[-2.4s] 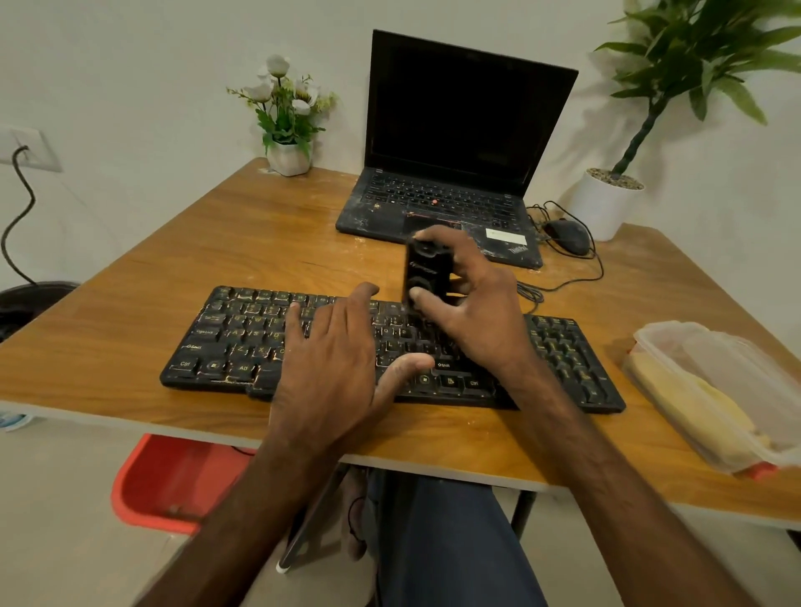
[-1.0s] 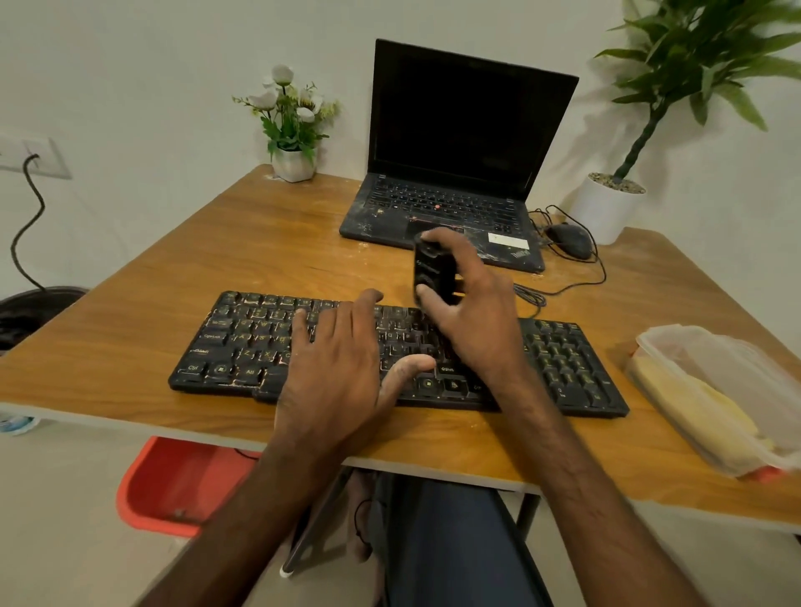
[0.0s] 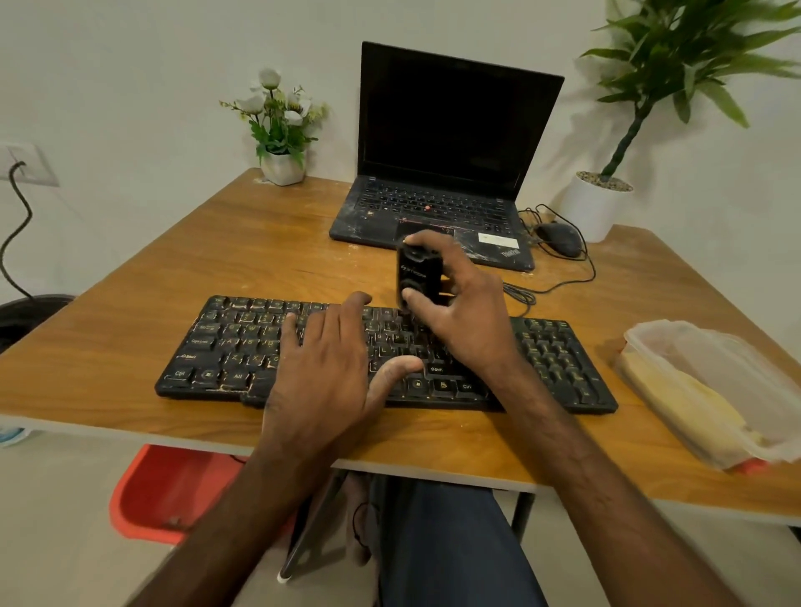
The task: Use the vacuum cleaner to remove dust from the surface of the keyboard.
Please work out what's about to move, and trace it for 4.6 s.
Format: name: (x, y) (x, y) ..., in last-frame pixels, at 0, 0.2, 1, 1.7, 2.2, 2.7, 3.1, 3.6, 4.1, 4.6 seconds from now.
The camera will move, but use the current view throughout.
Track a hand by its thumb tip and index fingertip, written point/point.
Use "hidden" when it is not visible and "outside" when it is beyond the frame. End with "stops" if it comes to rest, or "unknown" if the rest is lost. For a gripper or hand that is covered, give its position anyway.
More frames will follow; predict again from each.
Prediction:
small black handheld brush cleaner: (419, 275) (399, 294) (407, 292) (402, 294) (422, 278) (421, 300) (462, 293) (427, 317) (394, 325) (421, 311)
left hand: (417, 342)/(360, 307) (413, 342)/(359, 308) (414, 342)/(358, 310) (413, 343)/(355, 312) (415, 341)/(361, 310) (413, 341)/(359, 310) (414, 342)/(360, 308) (410, 376)/(355, 313) (408, 411)/(354, 313) (406, 407)/(354, 305)
right hand: (405, 289)/(417, 234) (392, 311)/(397, 251) (397, 303)/(402, 244) (393, 308)/(396, 248) (410, 293)/(418, 237) (412, 314)/(420, 255) (446, 300)/(461, 245) (419, 336)/(428, 276) (388, 343)/(389, 280) (408, 332)/(418, 272)

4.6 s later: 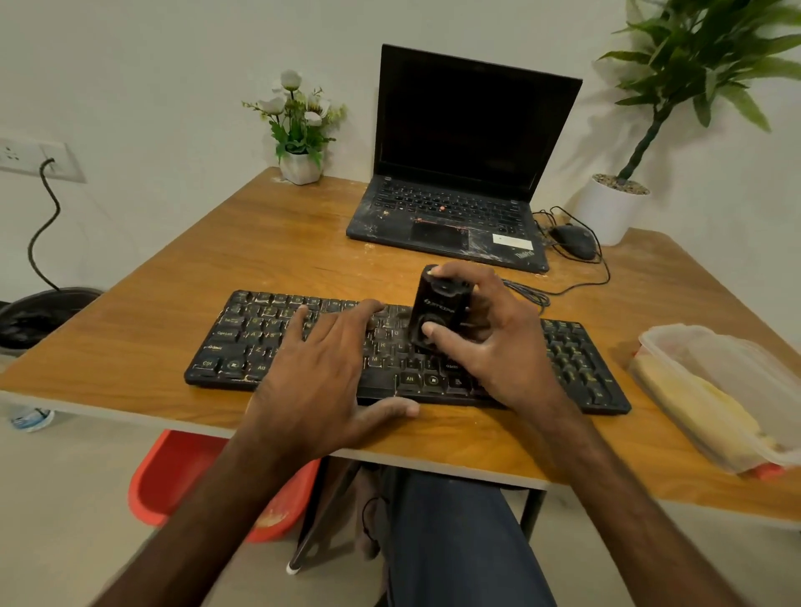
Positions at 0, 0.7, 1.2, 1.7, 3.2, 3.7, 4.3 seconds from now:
small black handheld brush cleaner: (438, 309) (456, 331) (412, 334) (443, 324) (352, 362) (364, 360) (308, 385)
black Zebronics keyboard: (408, 350) (414, 345) (423, 337) (432, 338) (450, 342) stops
left hand: (422, 402)/(372, 302) (435, 400)/(383, 298) (287, 398)/(265, 280) (299, 401)/(269, 276) (331, 417)/(284, 290) (329, 417)/(283, 290) (320, 418)/(281, 287)
right hand: (425, 329)/(437, 271) (437, 352)/(457, 287) (396, 358)/(409, 291) (428, 344)/(443, 279) (339, 389)/(348, 319) (356, 386)/(354, 315) (303, 411)/(288, 341)

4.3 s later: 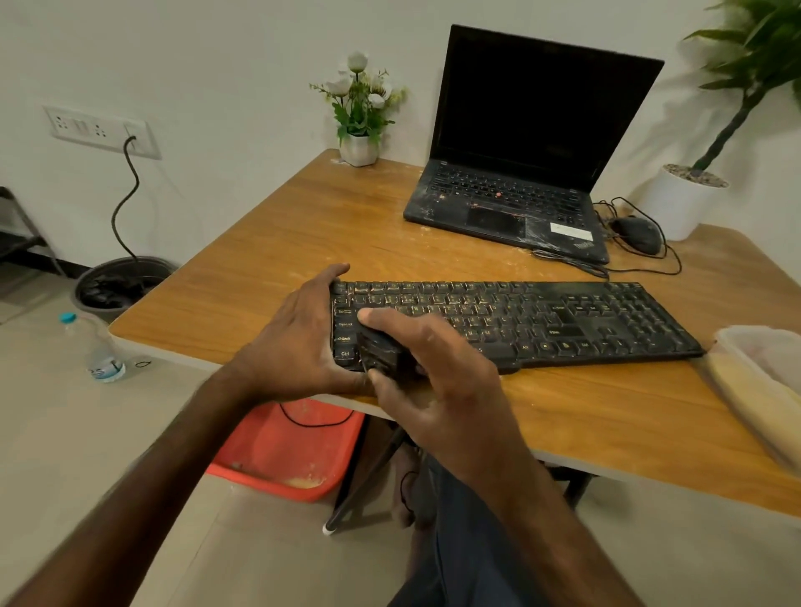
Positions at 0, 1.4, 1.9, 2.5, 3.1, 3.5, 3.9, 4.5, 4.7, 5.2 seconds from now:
small black handheld brush cleaner: (384, 352) (467, 317) (555, 322) (525, 330) (486, 332) (431, 330) (411, 336) (331, 345) (432, 332) (427, 334)
left hand: (390, 384)/(351, 262) (387, 398)/(351, 259) (389, 397)/(353, 258) (387, 398)/(353, 260) (388, 400)/(357, 261) (367, 415)/(361, 262) (367, 413)/(358, 263) (380, 365)/(374, 267) (367, 418)/(358, 264) (370, 413)/(357, 262)
right hand: (377, 375)/(371, 309) (449, 337)/(456, 268) (528, 337)/(559, 271) (506, 350)/(536, 286) (468, 350)/(494, 287) (411, 349)/(431, 280) (394, 348)/(409, 279) (330, 361)/(324, 294) (407, 348)/(433, 280) (406, 350)/(428, 282)

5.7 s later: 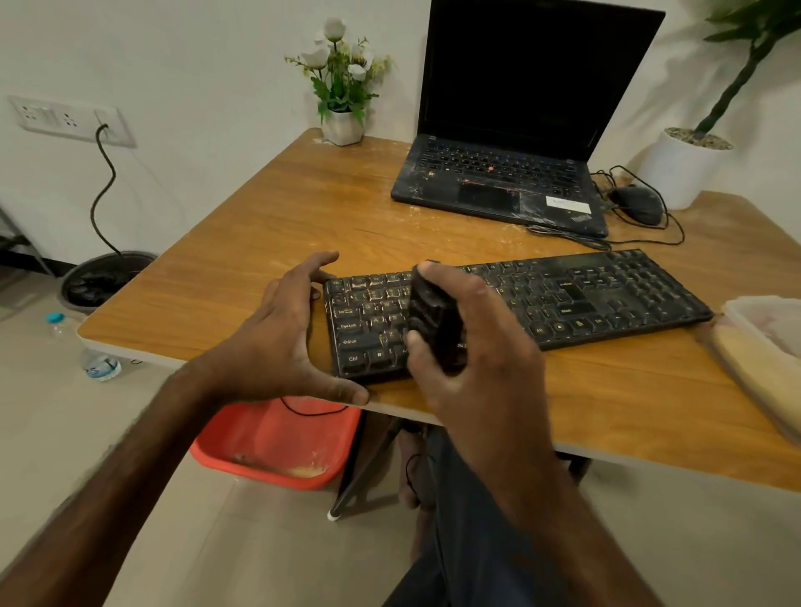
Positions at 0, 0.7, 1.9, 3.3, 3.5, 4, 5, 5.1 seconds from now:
small black handheld brush cleaner: (433, 315) (344, 340) (633, 298) (524, 189) (522, 189) (493, 215) stops
left hand: (363, 404)/(341, 249) (359, 397)/(348, 266) (373, 398)/(346, 251) (359, 172)/(384, 202) (378, 169)/(394, 191) (409, 196)/(413, 222) (406, 206)/(410, 220) (407, 206)/(410, 220)
right hand: (409, 334)/(432, 262) (339, 361)/(337, 290) (601, 311)/(655, 255) (519, 190)/(539, 153) (526, 188)/(537, 157) (484, 241)/(482, 171) (490, 240)/(501, 172) (484, 249)/(492, 181)

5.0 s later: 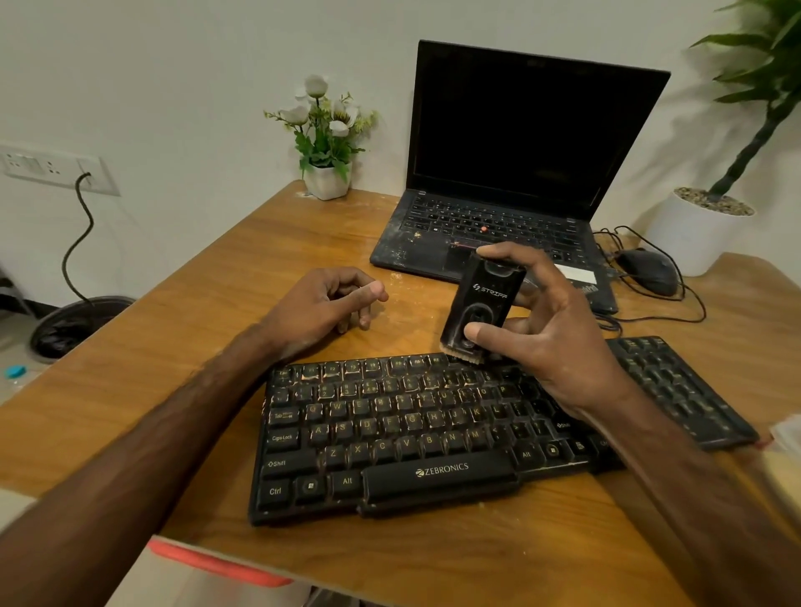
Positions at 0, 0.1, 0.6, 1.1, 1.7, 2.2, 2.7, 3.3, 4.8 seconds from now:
small black handheld brush cleaner: (482, 307) (476, 312) (462, 322) (469, 329) (463, 324) (448, 321) (444, 328) (422, 330) (414, 317)
right hand: (473, 335)/(486, 255) (466, 346)/(475, 267) (457, 350)/(450, 276) (463, 358)/(456, 285) (456, 356)/(453, 281) (445, 346)/(431, 275) (441, 357)/(429, 284) (420, 357)/(407, 285) (409, 340)/(397, 267)

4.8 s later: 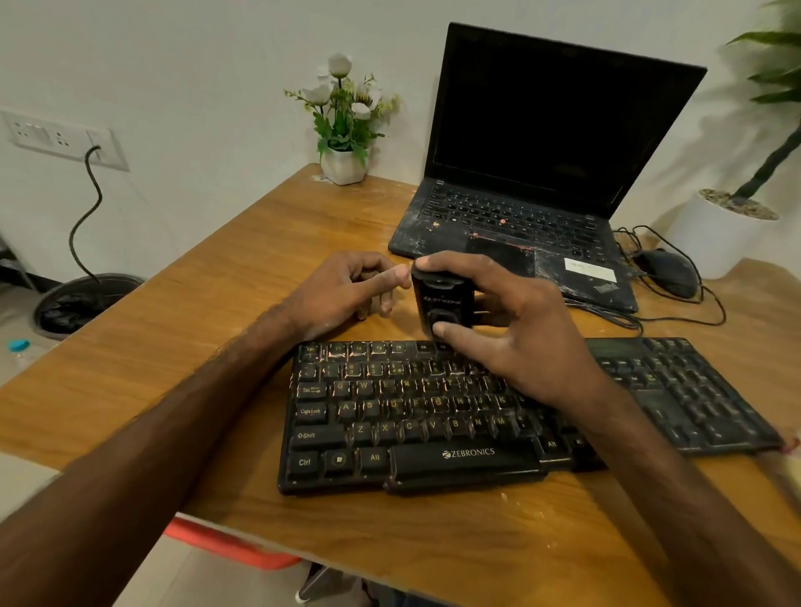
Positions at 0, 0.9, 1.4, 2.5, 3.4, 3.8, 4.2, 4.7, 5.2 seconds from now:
small black handheld brush cleaner: (443, 304) (429, 313) (477, 316) (585, 295) (619, 291) (590, 289) (554, 296) (424, 305) (449, 300)
left hand: (409, 269)/(408, 284) (408, 277)/(402, 285) (398, 275)/(400, 286) (398, 267)/(399, 282) (396, 265)/(396, 283) (388, 269)/(389, 284) (366, 258)/(377, 276) (351, 296)/(373, 328) (352, 271)/(380, 319)
right hand: (436, 328)/(429, 251) (427, 339)/(416, 263) (470, 343)/(471, 266) (589, 301)/(612, 256) (634, 281)/(607, 276) (584, 292)/(620, 250) (529, 320)/(579, 242) (420, 339)/(417, 259) (439, 328)/(458, 254)

